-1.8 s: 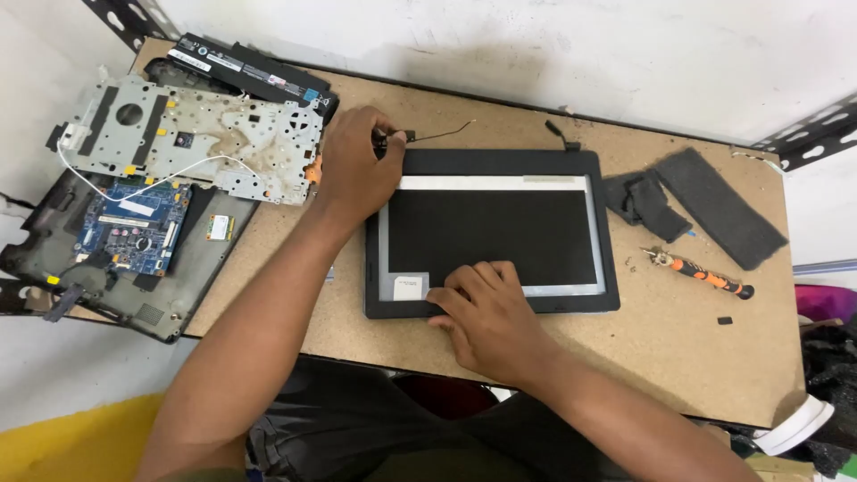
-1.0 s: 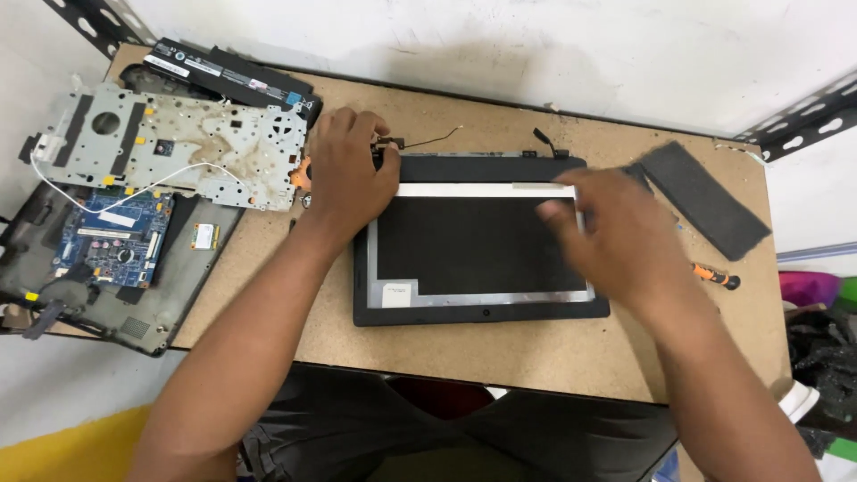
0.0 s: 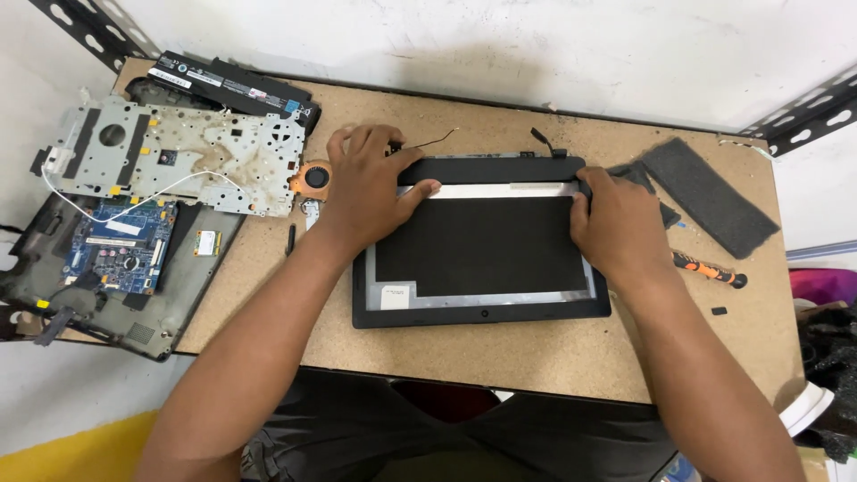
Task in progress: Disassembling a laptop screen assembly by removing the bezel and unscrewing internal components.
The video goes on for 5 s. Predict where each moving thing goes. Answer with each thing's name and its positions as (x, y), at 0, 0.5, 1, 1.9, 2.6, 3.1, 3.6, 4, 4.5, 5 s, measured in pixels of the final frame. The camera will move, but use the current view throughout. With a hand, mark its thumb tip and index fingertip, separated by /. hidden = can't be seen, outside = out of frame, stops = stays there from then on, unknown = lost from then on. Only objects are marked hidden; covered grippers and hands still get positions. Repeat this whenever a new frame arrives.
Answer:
left hand: (436, 182)/(419, 157) (440, 178)/(421, 159) (440, 182)/(420, 158) (433, 179)/(415, 157) (434, 180)/(418, 158) (433, 178)/(417, 157) (424, 172)/(405, 151) (419, 169)/(403, 152) (425, 171)/(407, 149) (425, 172)/(409, 152)
right hand: (582, 196)/(584, 177) (579, 195)/(578, 183) (583, 199)/(583, 193) (586, 228)/(587, 188) (587, 229)/(579, 197) (587, 227)/(579, 194) (585, 241)/(589, 189) (581, 241)/(584, 196) (581, 251)/(585, 214) (580, 243)/(587, 229)

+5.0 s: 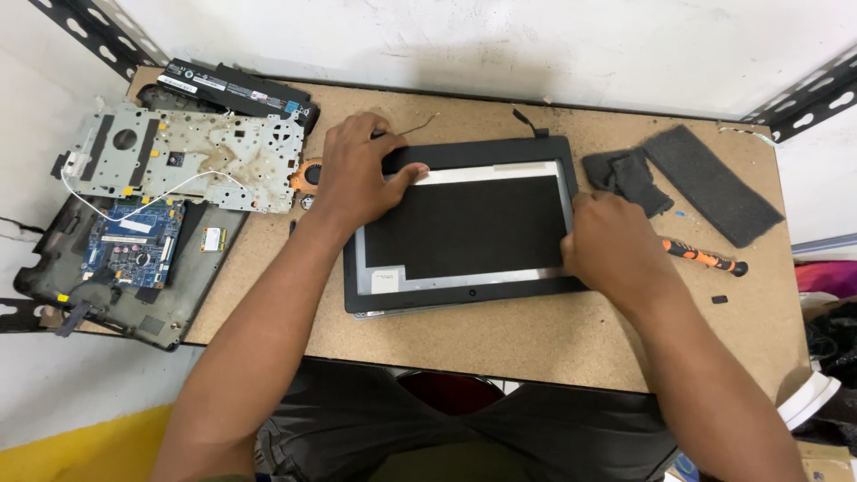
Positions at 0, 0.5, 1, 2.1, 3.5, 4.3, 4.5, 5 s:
right hand: (575, 233)/(583, 219) (487, 315)/(487, 269) (473, 313)/(492, 291) (473, 313)/(497, 291) (415, 322)/(450, 287) (406, 319)/(413, 287) (393, 324)/(395, 296) (343, 325)/(370, 276)

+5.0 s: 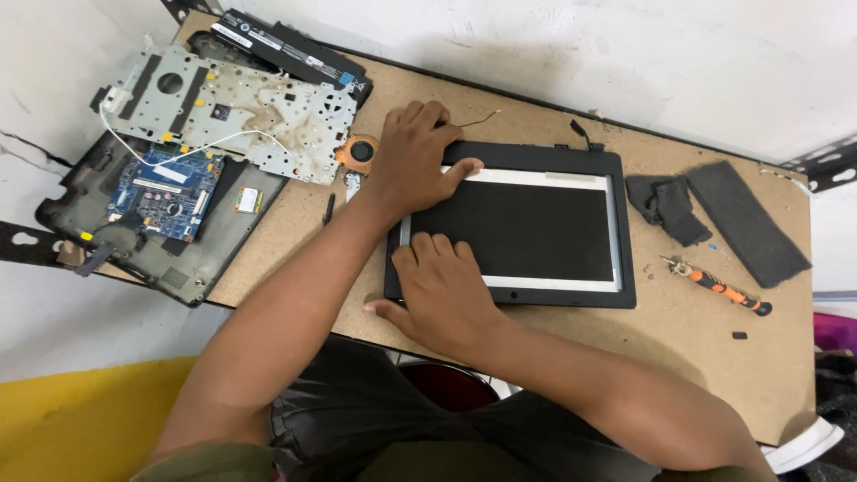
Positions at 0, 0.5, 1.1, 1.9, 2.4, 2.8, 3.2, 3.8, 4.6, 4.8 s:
right hand: (373, 308)/(405, 262) (376, 288)/(402, 258) (385, 288)/(404, 255) (521, 328)/(523, 288) (598, 254)/(626, 225) (613, 227)/(629, 196) (621, 227)/(622, 186) (616, 230)/(613, 201) (629, 273)/(634, 277) (616, 285)/(623, 272)

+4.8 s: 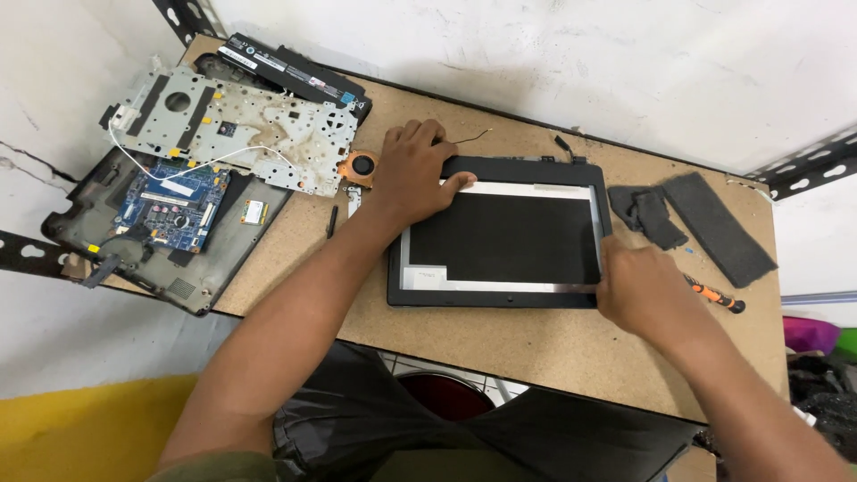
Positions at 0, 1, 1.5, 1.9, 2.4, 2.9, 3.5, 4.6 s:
left hand: (470, 174)/(453, 155) (469, 174)/(452, 156) (469, 177)/(450, 158) (469, 178)/(449, 159) (486, 199)/(451, 156) (483, 200)/(465, 159) stops
right hand: (602, 287)/(608, 275) (616, 277)/(610, 279) (588, 233)/(591, 204) (585, 187)/(568, 160) (586, 197)/(550, 155) (586, 198)/(543, 152) (582, 203)/(544, 159) (584, 201)/(559, 156)

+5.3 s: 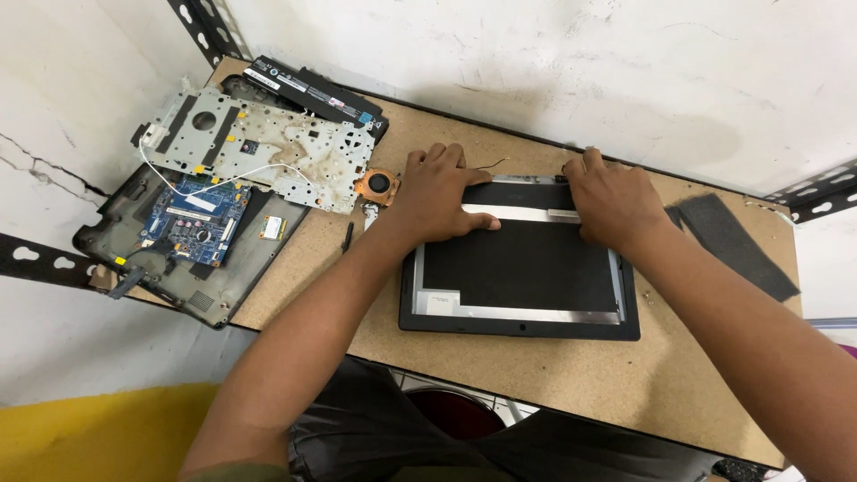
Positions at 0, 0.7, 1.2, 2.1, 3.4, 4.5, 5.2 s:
right hand: (593, 229)/(584, 177) (600, 212)/(591, 178) (596, 223)/(573, 176) (506, 223)/(517, 185) stops

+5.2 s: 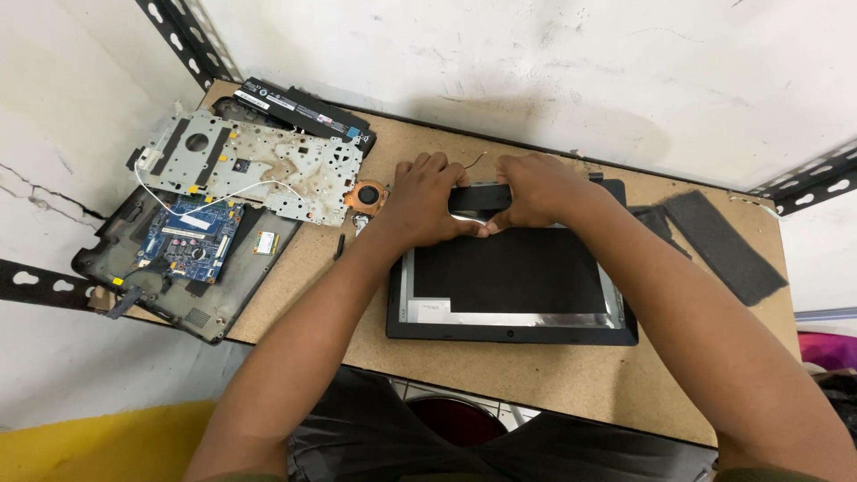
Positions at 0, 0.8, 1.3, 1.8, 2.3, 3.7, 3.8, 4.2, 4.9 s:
black plastic screen bezel: (510, 260) (511, 259) (509, 257) (510, 262) (509, 266) (491, 232) (493, 228) (518, 181) (529, 85)
left hand: (481, 231)/(462, 188) (481, 235)/(455, 190) (486, 233)/(464, 177) (488, 230)/(462, 183) (431, 136)/(426, 148) (387, 148)/(389, 144) (386, 149)/(388, 143) (387, 139)/(401, 145) (446, 173)/(448, 162)
right hand: (490, 226)/(504, 191) (487, 229)/(507, 188) (484, 231)/(510, 186) (491, 227)/(509, 188) (500, 224)/(515, 197) (627, 188)/(605, 171) (622, 189)/(604, 174) (620, 175)/(611, 168) (619, 169)/(651, 173)

